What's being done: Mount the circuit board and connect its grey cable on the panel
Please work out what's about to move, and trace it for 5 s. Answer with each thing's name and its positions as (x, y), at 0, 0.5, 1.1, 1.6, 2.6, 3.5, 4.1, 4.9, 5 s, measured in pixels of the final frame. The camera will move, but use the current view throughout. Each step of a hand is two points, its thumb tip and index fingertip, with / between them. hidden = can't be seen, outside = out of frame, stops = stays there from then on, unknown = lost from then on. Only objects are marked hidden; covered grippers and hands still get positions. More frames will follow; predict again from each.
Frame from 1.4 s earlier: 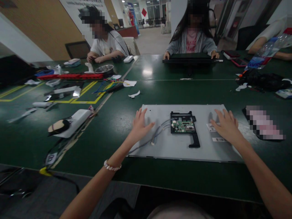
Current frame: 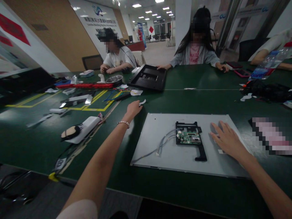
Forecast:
long white tape strip: (142, 102) (142, 101) (170, 113) (196, 136) (211, 126) (210, 128) (211, 128) (204, 143) (205, 143)
left hand: (142, 106)/(140, 104) (138, 106)/(139, 107) (162, 117)/(165, 116) (185, 136)/(191, 136) (182, 120)/(184, 120) (189, 123)/(193, 124) (190, 122)/(192, 121) (196, 140)/(201, 136) (197, 147)/(202, 142)
right hand: (212, 135)/(213, 125) (212, 135)/(212, 125) (211, 131)/(210, 119) (203, 141)/(196, 137) (221, 130)/(216, 127) (221, 131)/(215, 129) (221, 130)/(215, 129) (212, 140)/(206, 142) (211, 141)/(205, 143)

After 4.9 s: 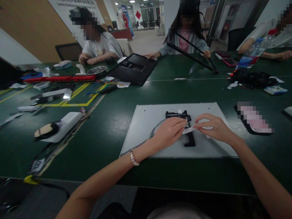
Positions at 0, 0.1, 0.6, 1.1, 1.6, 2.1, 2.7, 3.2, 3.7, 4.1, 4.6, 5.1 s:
long white tape strip: (189, 130) (191, 130) (193, 133) (193, 135) (195, 136) (194, 136) (195, 137) (196, 138) (195, 138) (195, 135) stops
left hand: (184, 129)/(189, 125) (185, 135)/(190, 131) (185, 141)/(192, 138) (184, 142)/(194, 137) (185, 142)/(194, 138) (184, 143)/(194, 138) (185, 143)/(193, 138) (184, 142)/(193, 137) (189, 147)/(194, 139) stops
right hand: (199, 128)/(194, 130) (198, 129)/(193, 131) (200, 130)/(195, 135) (200, 133)/(195, 137) (203, 133)/(197, 138) (201, 136)/(196, 141) (202, 135)/(197, 139) (209, 122)/(204, 125) (202, 134)/(196, 136) (198, 131)/(199, 141) (195, 134)/(198, 137) (199, 131)/(203, 134)

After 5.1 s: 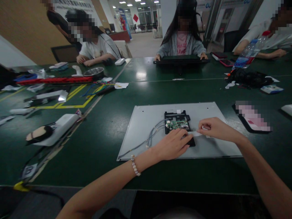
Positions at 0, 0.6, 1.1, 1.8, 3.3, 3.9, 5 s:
grey metal display panel: (178, 130) (178, 130) (177, 131) (164, 132) (130, 125) stops
green circuit board in black bracket with grey cable: (177, 123) (177, 123) (177, 123) (177, 123) (177, 123) (126, 116) (119, 110)
left hand: (189, 147)/(192, 137) (162, 118)/(156, 113) (131, 117)/(128, 119) (127, 115)/(119, 114) (124, 110)/(121, 105) (137, 126)/(135, 115) (126, 115)/(129, 116)
right hand: (198, 131)/(203, 134) (222, 117)/(226, 121) (219, 119)/(224, 124) (195, 134)/(192, 120) (160, 125)/(162, 115) stops

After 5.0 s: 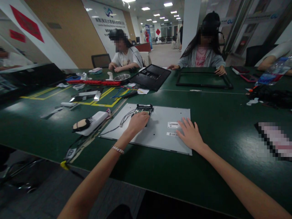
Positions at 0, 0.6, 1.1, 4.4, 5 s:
left hand: (148, 117)/(149, 118) (145, 102)/(146, 103) (147, 107)/(151, 101) unknown

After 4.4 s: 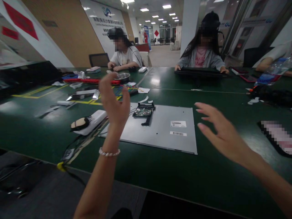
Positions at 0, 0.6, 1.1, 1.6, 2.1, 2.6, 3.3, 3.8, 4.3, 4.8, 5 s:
grey metal display panel: (155, 127) (155, 127) (161, 131) (172, 135) (182, 137) (190, 138) (197, 140) (197, 140) (199, 138) stops
green circuit board in black bracket with grey cable: (144, 112) (144, 112) (144, 112) (144, 112) (144, 112) (144, 112) (144, 112) (144, 112) (144, 112) (187, 119) (190, 122)

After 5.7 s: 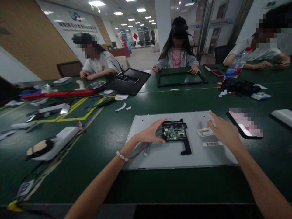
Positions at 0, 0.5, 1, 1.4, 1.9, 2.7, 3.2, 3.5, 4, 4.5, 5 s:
long white tape strip: (121, 108) (121, 108) (125, 109) hidden hidden hidden (165, 121) (184, 130) (201, 111) (199, 114) (198, 113)
small white tape piece: (129, 108) (129, 108) (129, 108) (127, 105) (127, 106) (125, 106) (141, 110) (152, 112) (176, 118) (176, 119) (172, 119)
left hand: (163, 143)/(167, 118) (138, 112)/(134, 106) (129, 108)/(126, 108) (128, 108)/(125, 111) (128, 108)/(127, 110) (124, 108)/(124, 109) (167, 121)/(171, 120) (180, 132)/(185, 131) (174, 118)/(178, 119) (169, 118)/(178, 118) (173, 120)/(175, 122)
right hand: (209, 121)/(210, 113) (210, 123)/(211, 115) (208, 127)/(207, 120) (207, 127)/(206, 123) (206, 127)/(206, 124) (206, 127)/(206, 123) (192, 130)/(190, 115) (190, 131)/(187, 131) (209, 118)/(205, 116) (207, 119)/(203, 118) (207, 120)/(202, 119)

